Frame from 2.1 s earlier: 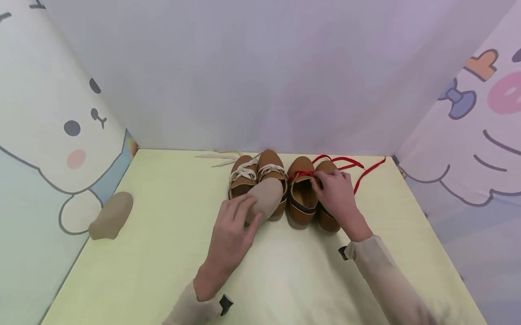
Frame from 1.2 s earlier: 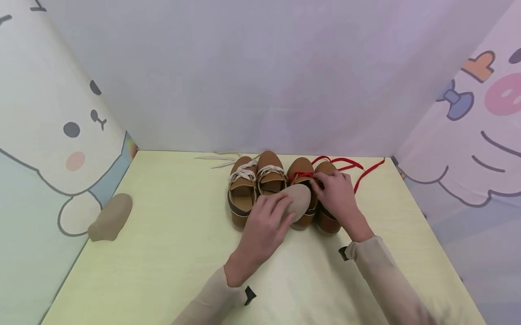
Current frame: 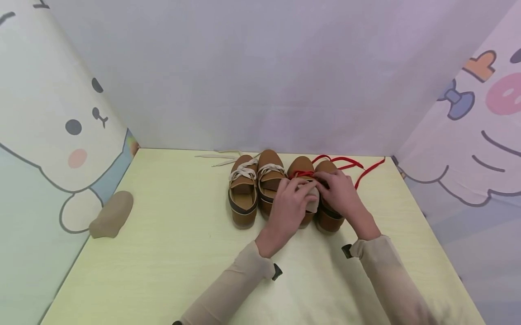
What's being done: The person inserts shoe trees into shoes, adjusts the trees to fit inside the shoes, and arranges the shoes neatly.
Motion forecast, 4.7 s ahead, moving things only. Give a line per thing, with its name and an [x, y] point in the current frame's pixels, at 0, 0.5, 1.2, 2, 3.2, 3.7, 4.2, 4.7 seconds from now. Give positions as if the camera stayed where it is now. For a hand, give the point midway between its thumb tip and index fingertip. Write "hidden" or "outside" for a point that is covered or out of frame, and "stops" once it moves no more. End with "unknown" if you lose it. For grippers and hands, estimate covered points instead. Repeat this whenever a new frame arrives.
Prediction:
beige shoe tree: [310, 197] [309, 198] [310, 193] [306, 190] [305, 191] stops
left hand: [319, 193] [313, 195] [314, 189] [307, 189] [304, 196] [304, 198] stops

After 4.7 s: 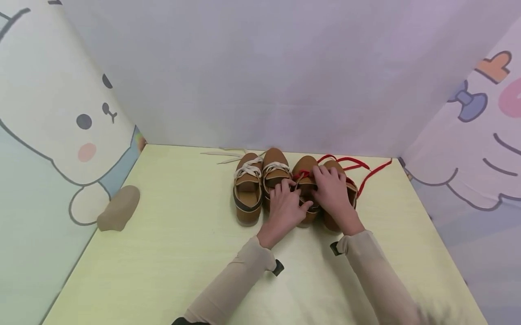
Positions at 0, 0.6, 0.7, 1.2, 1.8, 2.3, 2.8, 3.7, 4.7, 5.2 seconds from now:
left hand: [308, 200] [308, 200] [308, 199] [310, 198] [291, 196] [253, 195] [215, 197] [141, 206] [108, 214] [107, 217]
right hand: [313, 184] [313, 180] [313, 179] [313, 179] [317, 182] [326, 184] [342, 187] [348, 187] stops

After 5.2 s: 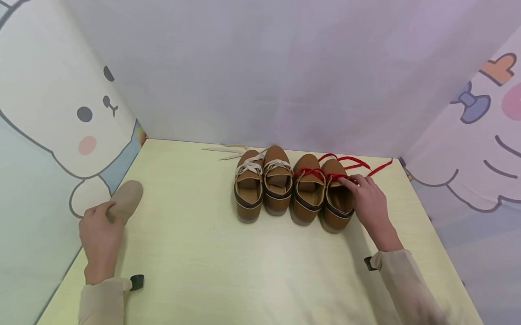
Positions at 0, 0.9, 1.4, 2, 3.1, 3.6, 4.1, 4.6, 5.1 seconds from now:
beige shoe tree: [125, 201] [138, 195] [166, 186] [202, 182] [277, 189] [310, 197] [325, 200] [337, 202] [345, 199]
left hand: [108, 212] [124, 205] [160, 196] [204, 191] [283, 198] [318, 208] [334, 207] [347, 203] [357, 197]

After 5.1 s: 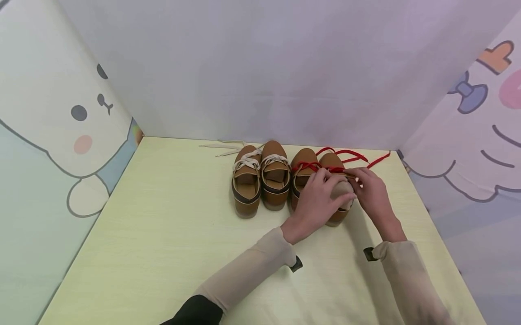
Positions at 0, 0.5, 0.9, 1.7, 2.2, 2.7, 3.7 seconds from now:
left hand: [354, 191] [354, 187] [354, 185] [341, 189] [341, 192] [341, 195] [339, 202]
right hand: [350, 177] [353, 178] [357, 180] [348, 188] [348, 187] [345, 184] [346, 179]

